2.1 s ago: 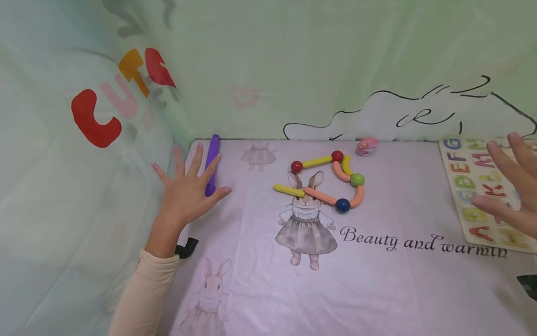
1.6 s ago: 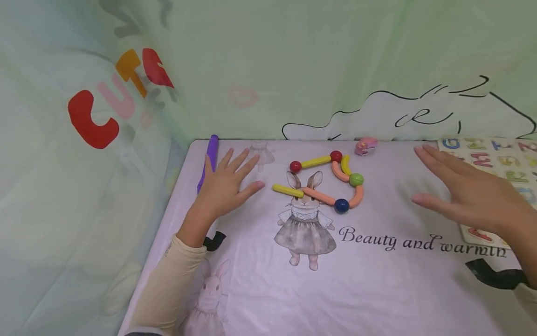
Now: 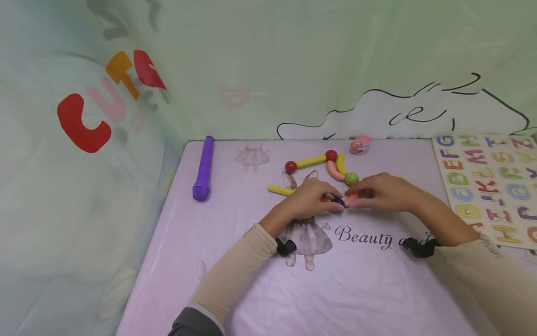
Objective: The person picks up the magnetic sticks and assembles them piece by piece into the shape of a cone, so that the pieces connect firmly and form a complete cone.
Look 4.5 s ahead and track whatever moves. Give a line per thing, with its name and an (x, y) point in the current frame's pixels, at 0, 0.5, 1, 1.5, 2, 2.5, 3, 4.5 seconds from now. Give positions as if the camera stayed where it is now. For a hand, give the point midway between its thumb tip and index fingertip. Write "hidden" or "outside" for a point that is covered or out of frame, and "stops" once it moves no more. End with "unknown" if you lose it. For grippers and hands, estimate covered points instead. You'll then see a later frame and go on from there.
blue magnetic ball: (338, 203) (337, 204) (335, 201) (328, 197) (308, 194) (305, 213) (311, 225) (309, 227)
curved peach magnetic stick: (352, 198) (352, 198) (359, 199) (362, 203) (363, 200) (355, 213) (344, 222) (331, 226)
straight peach magnetic stick: hidden hidden hidden (307, 174) (314, 183) stops
left hand: (355, 204) (354, 205) (350, 204) (343, 198) (326, 197) (322, 213) (326, 224) (324, 223)
right hand: (360, 202) (359, 205) (364, 208) (368, 210) (369, 207) (363, 211) (354, 222) (344, 224)

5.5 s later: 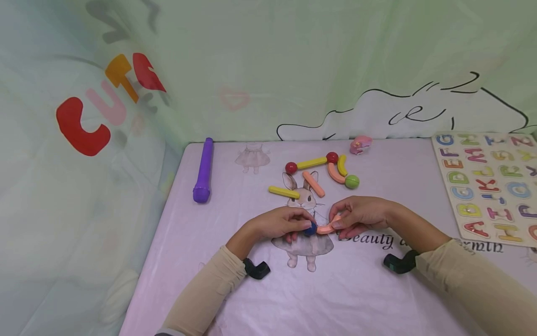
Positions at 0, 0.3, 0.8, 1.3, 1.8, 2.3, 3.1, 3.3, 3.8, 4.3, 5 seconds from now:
left hand: (325, 224) (326, 226) (325, 231) (324, 227) (329, 187) (347, 163) (356, 162) stops

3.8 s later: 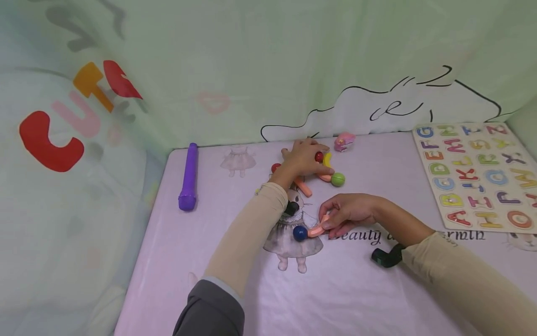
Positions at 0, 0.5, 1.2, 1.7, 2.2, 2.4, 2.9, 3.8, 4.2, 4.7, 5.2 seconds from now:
curved yellow magnetic stick: (326, 161) (327, 160) (326, 156) (325, 151) (315, 159) (298, 166) (276, 189) (278, 221) (282, 223) (283, 224) (287, 223)
left hand: (343, 160) (343, 162) (344, 158) (343, 153) (330, 160) (315, 163) (292, 183) (294, 209) (297, 210) stops

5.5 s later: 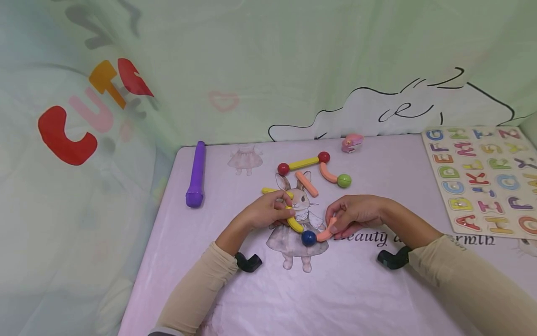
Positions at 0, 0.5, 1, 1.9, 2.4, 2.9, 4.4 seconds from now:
blue magnetic ball: (308, 238) (308, 236) (306, 238) (296, 237) stops
curved peach magnetic stick: (328, 231) (328, 231) (327, 233) (317, 246) (316, 246) (313, 250) (313, 250)
right hand: (340, 229) (340, 228) (340, 230) (343, 213) (355, 178) (346, 180) (358, 291)

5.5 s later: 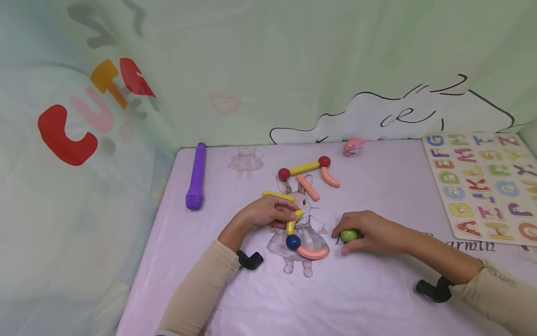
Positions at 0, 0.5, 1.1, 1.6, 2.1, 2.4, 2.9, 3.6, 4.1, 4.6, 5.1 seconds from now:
green magnetic ball: (348, 235) (339, 222) (326, 214) (317, 213) (310, 209) (309, 209) stops
right hand: (348, 245) (340, 230) (332, 216) (325, 214) (321, 210) (319, 209) (319, 210) (319, 210) (326, 196) (339, 166) (336, 172)

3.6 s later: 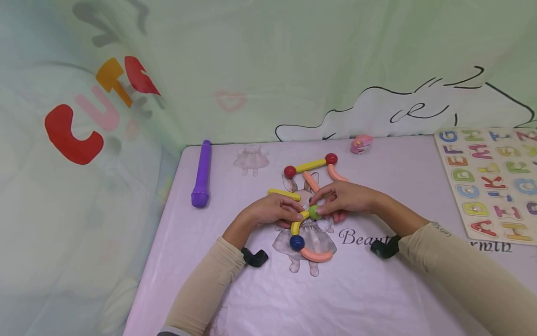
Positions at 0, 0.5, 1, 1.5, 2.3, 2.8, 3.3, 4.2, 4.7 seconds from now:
curved peach magnetic stick: (335, 175) (335, 175) (335, 175) (336, 177) (337, 183) (339, 198) (336, 202) (338, 206) (338, 211)
right hand: (326, 209) (333, 195) (347, 164) (344, 169) (345, 174) (343, 187) (340, 191) (339, 200) (337, 205)

